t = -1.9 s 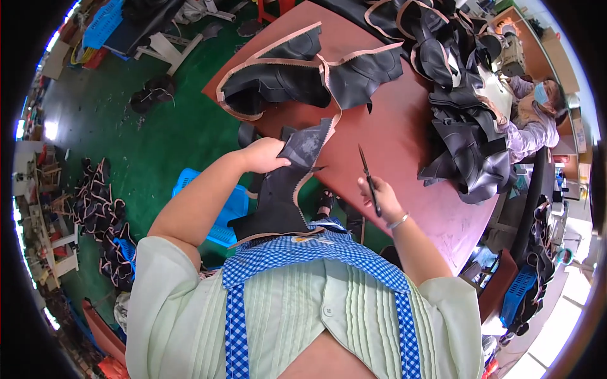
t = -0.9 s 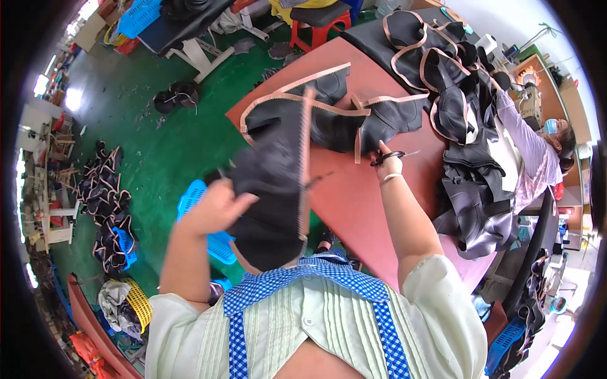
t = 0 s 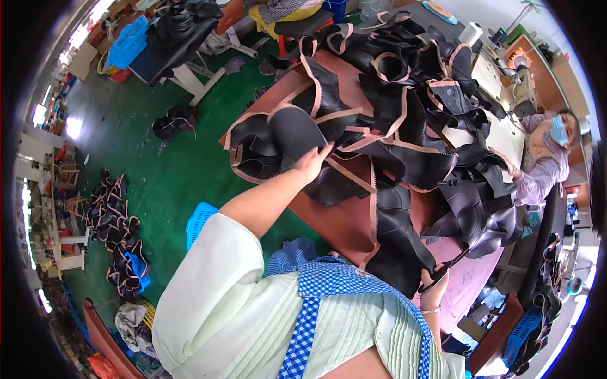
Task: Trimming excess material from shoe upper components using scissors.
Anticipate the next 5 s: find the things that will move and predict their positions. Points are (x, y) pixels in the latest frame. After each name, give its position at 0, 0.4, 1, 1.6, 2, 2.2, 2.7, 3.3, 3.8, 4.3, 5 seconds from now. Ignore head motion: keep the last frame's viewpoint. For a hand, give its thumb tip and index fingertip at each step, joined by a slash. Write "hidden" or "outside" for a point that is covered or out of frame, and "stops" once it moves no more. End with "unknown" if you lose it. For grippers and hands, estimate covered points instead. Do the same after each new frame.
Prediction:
black-handled scissors: (442, 271) (427, 264) (394, 249) (404, 242) (397, 244) (393, 245) (273, 263) (289, 262) (280, 207) (239, 217) (244, 152)
black shoe upper with tan trim: (296, 135) (319, 139) (305, 168) (205, 227) (207, 240) (199, 242) hidden hidden hidden hidden hidden
stack of black shoe uppers: (275, 159) (298, 165) (290, 193) (225, 245) (223, 247) (219, 239) stops
black shoe upper with tan trim: (396, 242) (376, 234) (338, 236) (338, 235) (331, 244) (305, 247) (242, 248) (259, 258) (182, 255) (132, 255) (124, 247)
black shoe upper with tan trim: hidden hidden (318, 119) (318, 119) (318, 119) (318, 119) (318, 119) (318, 119) (318, 119) (318, 119) (246, 176)
left hand: (318, 160)/(329, 144) (292, 144)/(288, 100) (292, 178)/(270, 160) (205, 244)/(204, 243) (198, 244)/(188, 259) (212, 225)/(212, 228) (307, 245)/(303, 227) (286, 215)/(284, 212) (247, 220)/(248, 218) (214, 238)/(210, 241) (221, 228)/(218, 228)
right hand: (425, 269)/(437, 269) (410, 269)/(422, 266) (380, 257)/(389, 253) (391, 253)/(394, 254) (393, 253)/(399, 249) (383, 252)/(396, 242) (279, 277)/(277, 263) (283, 270)/(284, 263) (274, 205)/(283, 220) (234, 219)/(243, 231) (234, 165)/(245, 159)

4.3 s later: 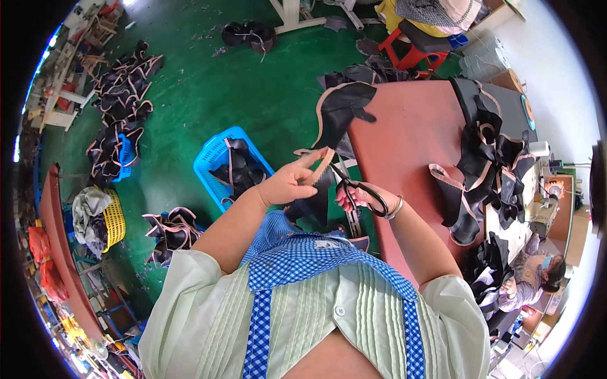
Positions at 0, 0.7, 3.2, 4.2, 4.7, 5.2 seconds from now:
black-handled scissors: (353, 187) (362, 121) hidden (381, 232) (444, 258) (421, 260)
black shoe upper with tan trim: (311, 201) (284, 176) (339, 231) hidden hidden hidden
black shoe upper with tan trim: (341, 109) (330, 137) (373, 219) (337, 231) (391, 231) (388, 239)
black shoe upper with tan trim: hidden hidden (444, 242) (419, 222) (417, 229) (398, 242)
left hand: (313, 194)/(304, 193) (324, 186)/(320, 184) (351, 209)/(354, 204) (332, 214)/(325, 215) (392, 219)/(402, 212) (380, 233)/(382, 228)
right hand: (355, 189)/(341, 200) (346, 126)/(354, 126) unknown

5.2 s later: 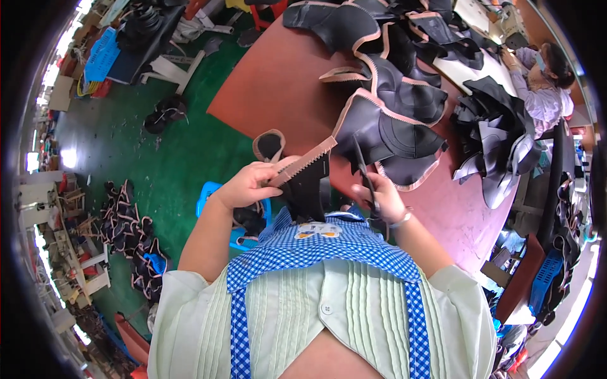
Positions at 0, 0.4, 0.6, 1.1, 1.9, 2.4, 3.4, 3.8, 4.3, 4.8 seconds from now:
black-handled scissors: (366, 178) (331, 189) (324, 180) (428, 156) (349, 186) (347, 171) (359, 181) (349, 172) (329, 192) (391, 96)
black shoe upper with tan trim: (299, 189) (272, 202) (269, 203) (249, 187) (285, 178) (289, 193) (284, 207) (283, 217) (224, 218) (228, 214)
black shoe upper with tan trim: (308, 185) (281, 197) (278, 199) (254, 183) (290, 174) (292, 190) (283, 204) (279, 217) (222, 219) hidden
black shoe upper with tan trim: (387, 135) (387, 135) (387, 135) (368, 128) (306, 172) (299, 188) (288, 201) (282, 212) (227, 219) (228, 214)
black shoe upper with tan trim: hidden hidden hidden hidden (359, 131) (359, 131) (359, 131) (359, 131) (359, 131) (389, 136)
left hand: (279, 192)/(276, 187) (248, 205)/(251, 198) (245, 207)/(251, 199) (223, 188)/(217, 154) (265, 168)/(270, 167) (266, 182)/(268, 182) (263, 198)/(265, 196) (266, 207)/(267, 203) (194, 224)/(197, 226) (260, 202)/(262, 201)
right hand: (353, 188)/(357, 189) (323, 181)/(325, 204) (314, 181)/(327, 203) (413, 145)/(428, 144) (342, 177)/(337, 197) (336, 169)/(337, 183) (346, 179)/(357, 199) (342, 161)/(350, 179) (320, 197)/(330, 204) (367, 110)/(401, 100)

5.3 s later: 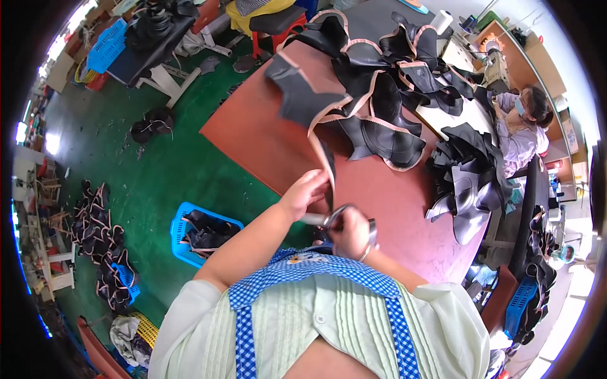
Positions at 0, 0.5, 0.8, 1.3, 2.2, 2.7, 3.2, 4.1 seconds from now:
black-handled scissors: (324, 220) (310, 80) (260, 129) (302, 99) (419, 138) (318, 238) (330, 243) (318, 204)
black shoe upper with tan trim: (327, 185) (318, 238) (309, 241) (292, 247) (254, 234) (254, 237) (241, 239) (229, 208)
black shoe upper with tan trim: (303, 95) (312, 149) (296, 177) (291, 171) (337, 200) (337, 200) (337, 200) (287, 211)
left hand: (324, 173)/(330, 175) (335, 262)/(336, 256) (306, 269)/(317, 267) (297, 262)/(304, 258) (266, 209)/(267, 212) (256, 219)/(254, 222) (240, 220)/(246, 222) (225, 174)/(239, 173)
right hand: (333, 228)/(338, 220) (298, 91)/(320, 85) (257, 139)/(276, 124) (299, 107)/(313, 105) (413, 145)/(422, 148) (312, 236)/(319, 254) (315, 219)/(326, 225) (294, 218)/(299, 200)

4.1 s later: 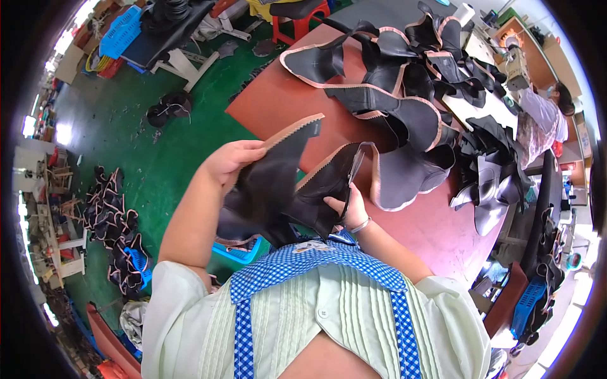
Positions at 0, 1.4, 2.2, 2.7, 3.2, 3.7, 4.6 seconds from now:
black-handled scissors: (350, 185) (359, 191) (380, 174) (367, 194) (339, 198) (335, 114) (309, 195)
black shoe upper with tan trim: (266, 185) (292, 197) (244, 196) (295, 181) (285, 193) (253, 190) (270, 194)
black shoe upper with tan trim: (324, 189) (319, 195) (265, 207) (302, 183) (296, 193) (259, 189) (272, 192)
black shoe upper with tan trim: (408, 175) (408, 175) (367, 183) (319, 196) (313, 196) (268, 187) (275, 189)
black shoe upper with tan trim: (389, 109) (389, 109) (389, 109) (389, 109) (389, 109) (368, 143) (306, 196)
left hand: (259, 150)/(272, 150) (289, 176)/(288, 181) (224, 148)/(237, 153) (283, 163)/(293, 162) (270, 176)/(279, 176) (232, 181)/(235, 174) (253, 184)/(259, 180)
right hand: (326, 199)/(331, 180) (351, 181)/(351, 204) (360, 192)/(361, 177) (359, 190)/(355, 207) (333, 189)/(332, 214) (330, 133)/(353, 121) (299, 200)/(300, 193)

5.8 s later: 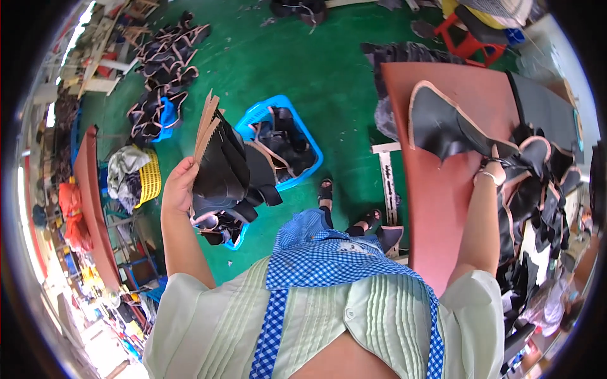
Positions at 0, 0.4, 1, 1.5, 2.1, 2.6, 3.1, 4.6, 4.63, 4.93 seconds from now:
black-handled scissors: (503, 163) (492, 189) (412, 226) (409, 190) (463, 161) (367, 213) (412, 185) (448, 231) (448, 232) (437, 240)
black shoe upper with tan trim: (223, 171) (251, 149) (297, 148) (297, 148) (297, 148) (297, 148) hidden hidden hidden hidden
black shoe upper with tan trim: (228, 172) (253, 152) hidden hidden hidden hidden hidden hidden hidden hidden
black shoe upper with tan trim: (232, 174) (254, 154) hidden hidden hidden hidden hidden hidden hidden hidden
black shoe upper with tan trim: (242, 175) (254, 155) hidden hidden hidden hidden hidden hidden hidden hidden
black shoe upper with tan trim: (451, 128) (440, 160) (368, 193) (362, 199) (336, 154) (371, 164) (328, 171) (407, 226) (408, 228) (415, 219)
black shoe upper with tan trim: hidden hidden (485, 166) (485, 166) (454, 153) (430, 235) (375, 174) (453, 261) (453, 263) (456, 253)
black shoe upper with tan trim: hidden hidden (511, 166) (511, 166) (511, 166) (511, 166) (511, 166) (451, 223) (453, 225) (438, 246)
black shoe upper with tan trim: hidden hidden (510, 253) (510, 253) (510, 253) (510, 253) (510, 253) (494, 229) (494, 229) (474, 226)
left hand: (198, 163)/(202, 156) (226, 117)/(217, 121) (380, 181)/(375, 172) (364, 186)/(361, 181) (323, 135)/(318, 123) (394, 145)/(378, 147) (335, 159)/(340, 156) (395, 205)/(410, 207) (397, 207)/(414, 212) (397, 210)/(413, 208)
right hand: (494, 150)/(493, 157) (481, 174)/(485, 173) (407, 216)/(402, 221) (400, 189)/(408, 208) (448, 165)/(471, 173) (384, 227)/(390, 203) (410, 176)/(398, 196) (427, 229)/(441, 215) (423, 235)/(436, 218) (429, 240)/(423, 243)

